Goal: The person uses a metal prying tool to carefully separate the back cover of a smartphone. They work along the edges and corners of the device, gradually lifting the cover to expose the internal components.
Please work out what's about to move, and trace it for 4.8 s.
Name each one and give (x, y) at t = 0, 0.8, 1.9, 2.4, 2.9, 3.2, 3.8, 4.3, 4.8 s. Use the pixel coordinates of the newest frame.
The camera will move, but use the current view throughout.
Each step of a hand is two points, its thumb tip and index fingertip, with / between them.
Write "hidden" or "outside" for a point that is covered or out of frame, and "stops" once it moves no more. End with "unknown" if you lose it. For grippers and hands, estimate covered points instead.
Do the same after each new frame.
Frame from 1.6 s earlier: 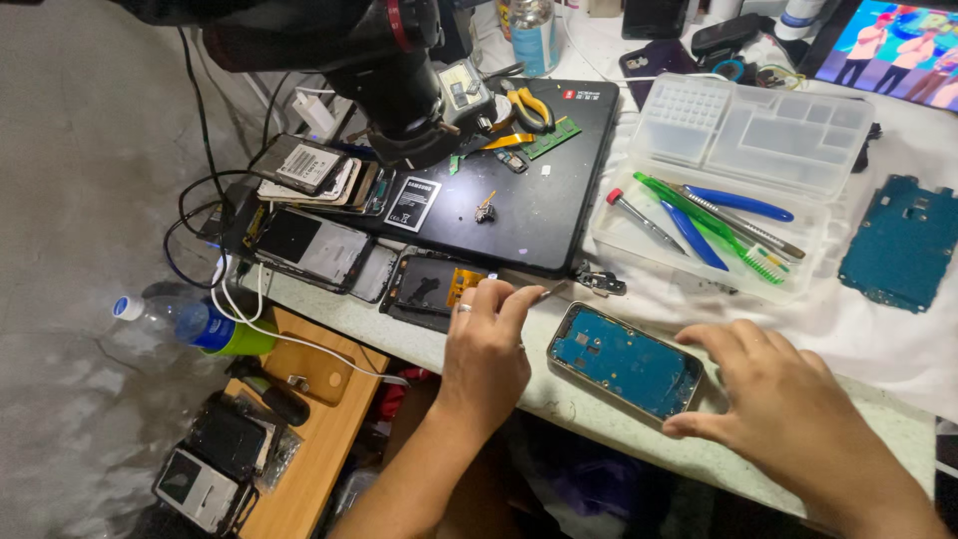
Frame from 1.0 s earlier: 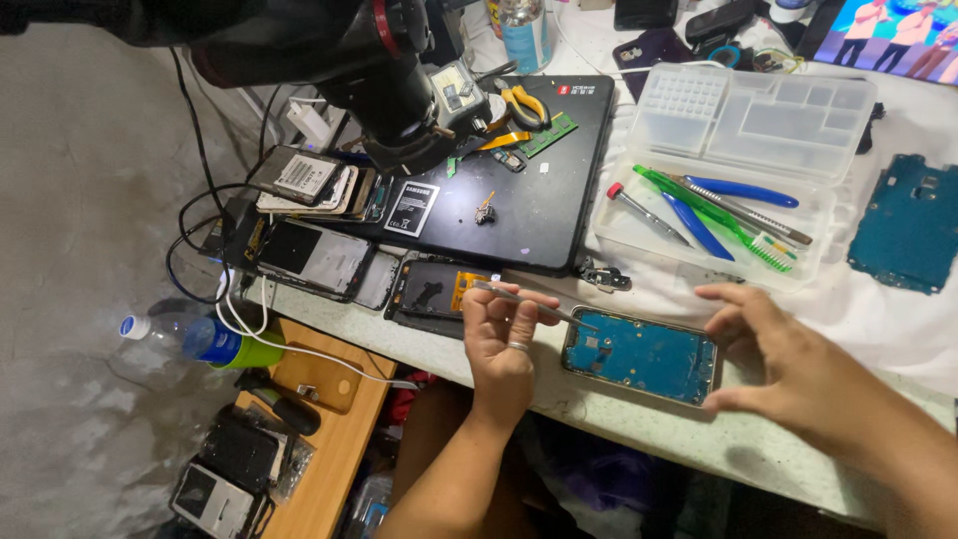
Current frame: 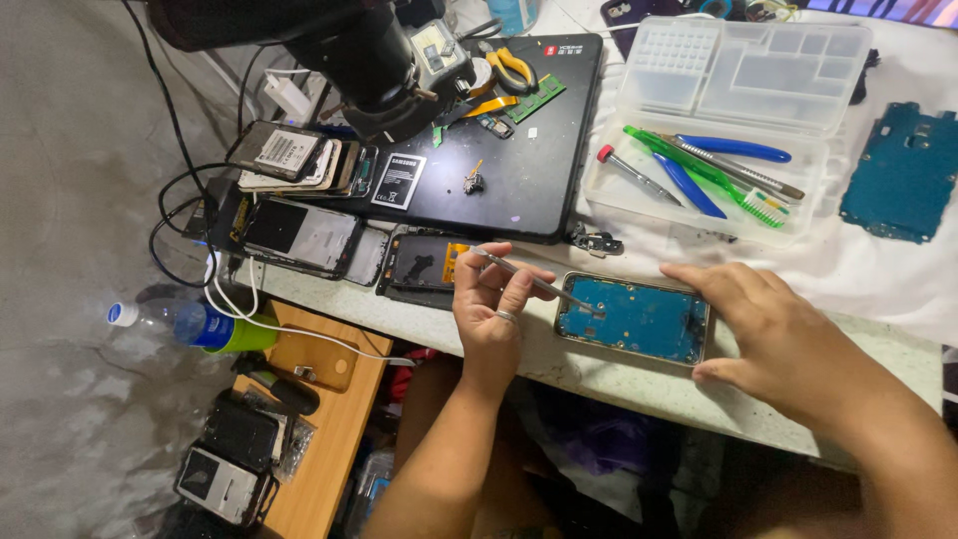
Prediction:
opened smartphone with blue circuit board: (633, 319) (632, 318) (662, 325) (672, 326) (671, 326) (674, 328) (671, 327) (666, 326) (646, 327)
metal prying tool: (531, 279) (555, 297) (519, 284) (521, 284) (523, 284) (526, 284) (531, 298) (529, 299) (589, 333)
left hand: (526, 272)/(510, 249) (547, 290)/(520, 289) (505, 278)/(489, 277) (506, 279)/(494, 279) (510, 277)/(500, 279) (512, 275)/(501, 274) (526, 294)/(510, 285) (530, 296)/(519, 288) (580, 360)/(607, 309)
right hand: (696, 380)/(672, 268) (686, 373)/(678, 238) (727, 376)/(727, 241) (733, 381)/(720, 249) (732, 384)/(710, 254) (733, 384)/(714, 261) (733, 386)/(709, 259) (726, 384)/(712, 253) (638, 352)/(634, 295)

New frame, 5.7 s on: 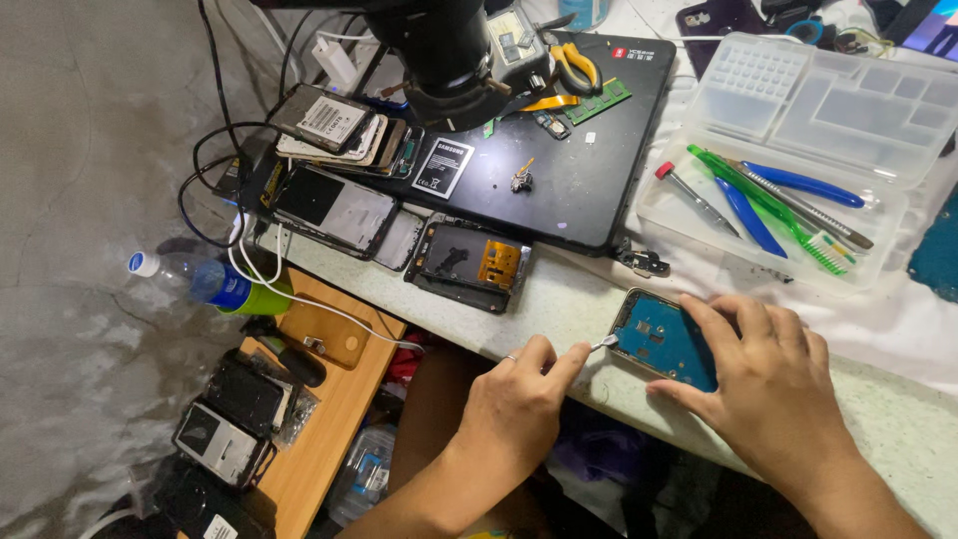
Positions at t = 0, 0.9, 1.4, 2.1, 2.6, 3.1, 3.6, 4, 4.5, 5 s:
opened smartphone with blue circuit board: (678, 346) (664, 350) (661, 347) (634, 374) (629, 371) (625, 370) (628, 367) (624, 368) (626, 361) (629, 361)
metal prying tool: (576, 356) (577, 352) (579, 347) (596, 337) (598, 336) (609, 335) (614, 335) (604, 335) (606, 331) (608, 328)
left hand: (548, 385)/(583, 344) (569, 372)/(584, 336) (561, 370)/(586, 332) (601, 380)/(603, 322) (600, 365)/(605, 318) (617, 365)/(614, 318) (621, 372)/(615, 321) (610, 365)/(606, 322) (613, 364)/(607, 329) (614, 360)/(606, 332)
right hand: (651, 390)/(687, 294) (645, 391)/(678, 308) (642, 389)/(680, 308) (624, 400)/(661, 342) (631, 451)/(630, 373) (624, 452)/(640, 381) (625, 448)/(638, 386) (615, 445)/(629, 386) (613, 435)/(626, 380) (627, 446)/(629, 378)

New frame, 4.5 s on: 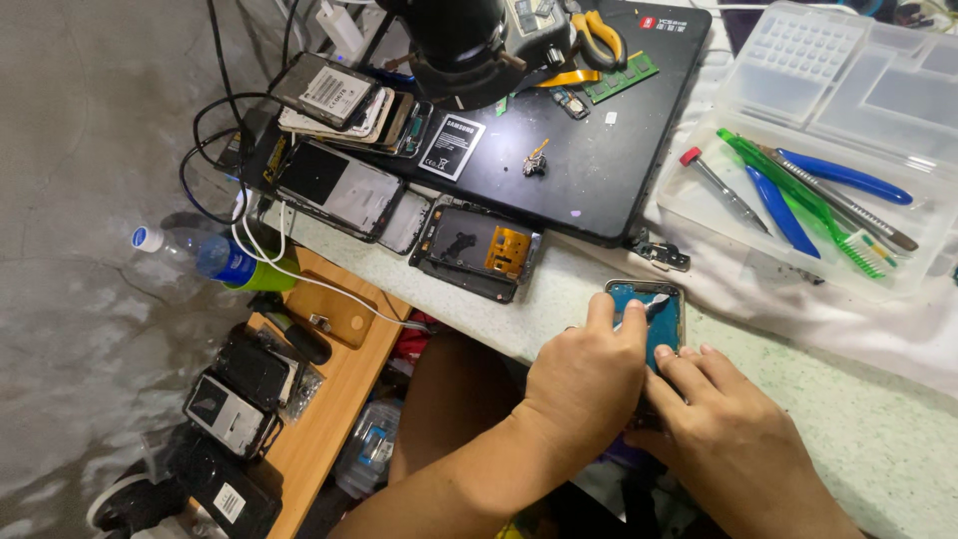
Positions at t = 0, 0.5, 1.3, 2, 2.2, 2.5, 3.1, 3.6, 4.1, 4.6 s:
opened smartphone with blue circuit board: (647, 355) (649, 355) (641, 356) (641, 354) (645, 345) (642, 346) (642, 347) (647, 347) (646, 347) (668, 357)
metal prying tool: (626, 322) (628, 318) (623, 320) (627, 315) (639, 309) (637, 311) (638, 316) (643, 313) (642, 312) (614, 331)
left hand: (631, 357)/(626, 320) (633, 353)/(625, 323) (620, 347)/(622, 303) (633, 336)/(633, 299) (643, 335)/(641, 300) (635, 334)/(637, 296) (644, 349)/(642, 309) (647, 347)/(641, 320) (655, 328)/(646, 310) (598, 356)/(619, 309)
right hand: (629, 431)/(646, 375) (643, 441)/(648, 372) (637, 443)/(642, 365) (641, 442)/(653, 380) (639, 435)/(656, 387) (636, 425)/(650, 370) (625, 424)/(637, 366) (638, 424)/(646, 368) (637, 426)/(650, 373) (696, 408)/(742, 316)

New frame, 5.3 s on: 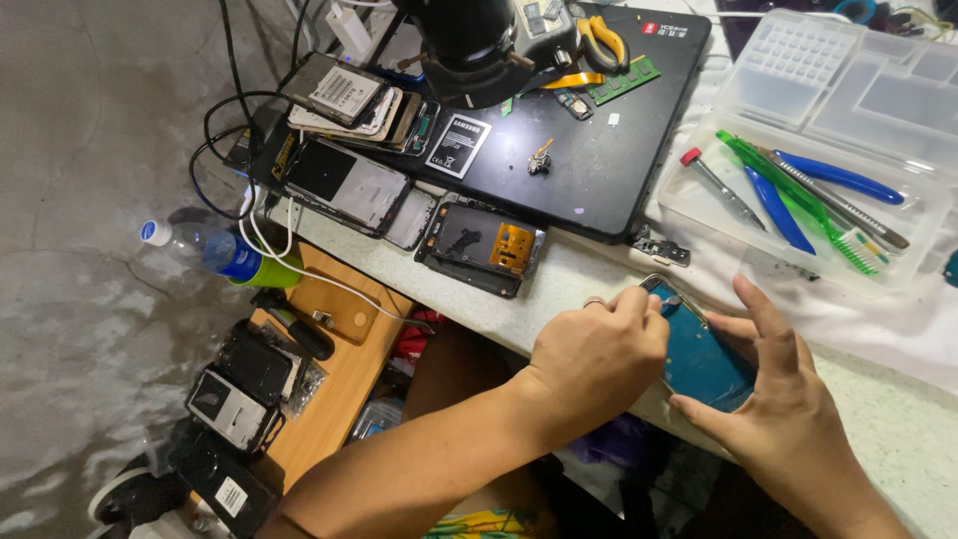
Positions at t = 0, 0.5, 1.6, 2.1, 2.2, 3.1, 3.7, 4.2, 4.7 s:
opened smartphone with blue circuit board: (690, 346) (693, 347) (673, 347) (682, 373) (685, 376) (685, 370) (670, 377) (663, 369) (663, 371)
metal prying tool: (639, 317) (643, 317) (580, 323) (603, 329) (609, 332) (627, 315) (638, 329) stops
left hand: (645, 332)/(642, 314) (651, 334)/(651, 305) (568, 330)/(576, 317) (584, 356)/(614, 320) (600, 363)/(623, 326) (639, 337)/(635, 334) (657, 353)/(646, 353) (666, 346)/(649, 355) (664, 344)/(652, 338)
right hand: (675, 403)/(743, 274) (678, 402)/(742, 274) (669, 400)/(718, 297) (687, 369)/(702, 307) (682, 356)/(691, 295) (681, 349)/(680, 303) (676, 354)/(677, 300) (674, 351)/(681, 316) (672, 349)/(684, 317)

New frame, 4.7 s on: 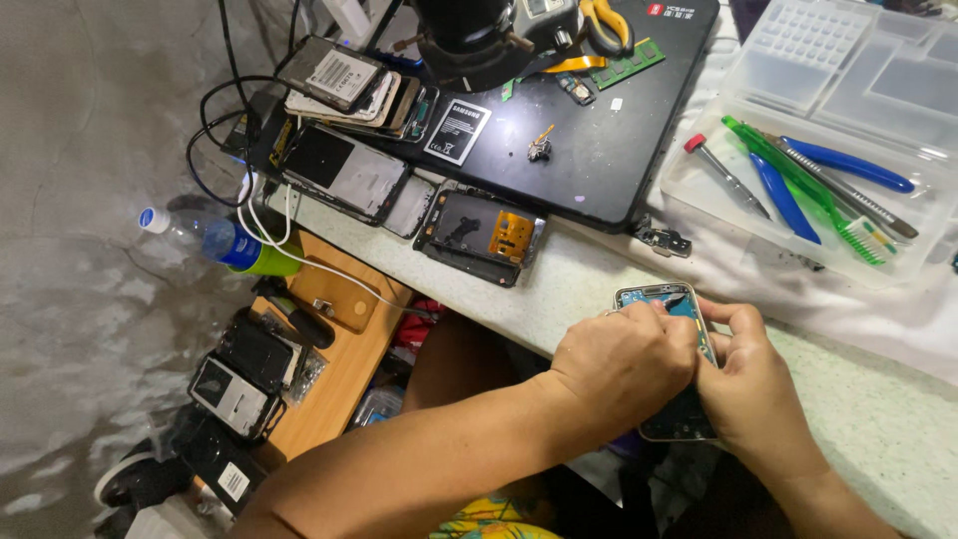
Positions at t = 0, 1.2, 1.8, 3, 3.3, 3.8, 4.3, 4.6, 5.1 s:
metal prying tool: (644, 317) (638, 311) (642, 308) (620, 263) (608, 257) (609, 262) (651, 221) (660, 208) (582, 313)
left hand: (670, 335)/(658, 329) (644, 342)/(645, 321) (634, 311)/(636, 299) (649, 271)/(633, 280) (625, 271)/(607, 279) (617, 277)/(612, 273) (653, 234)/(632, 236) (653, 221)/(636, 220) (552, 339)/(590, 309)

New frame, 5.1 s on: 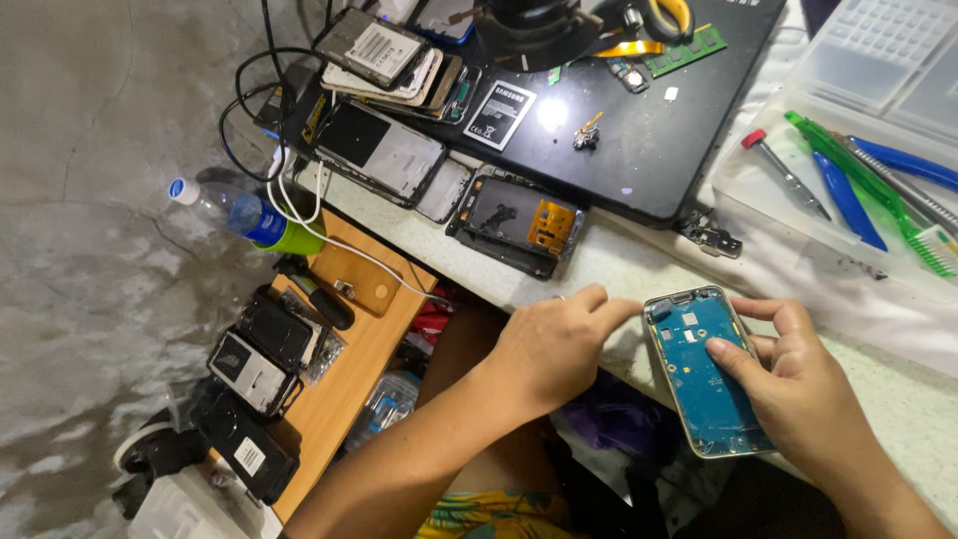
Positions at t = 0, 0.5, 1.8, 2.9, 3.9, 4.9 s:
metal prying tool: (627, 311) (643, 308) (654, 307) (657, 296) hidden (647, 309)
left hand: (594, 336)/(636, 308) (611, 320)/(634, 307) (648, 317)/(640, 311) (630, 317)/(647, 304) (679, 338)/(669, 329) (626, 340)/(636, 313)

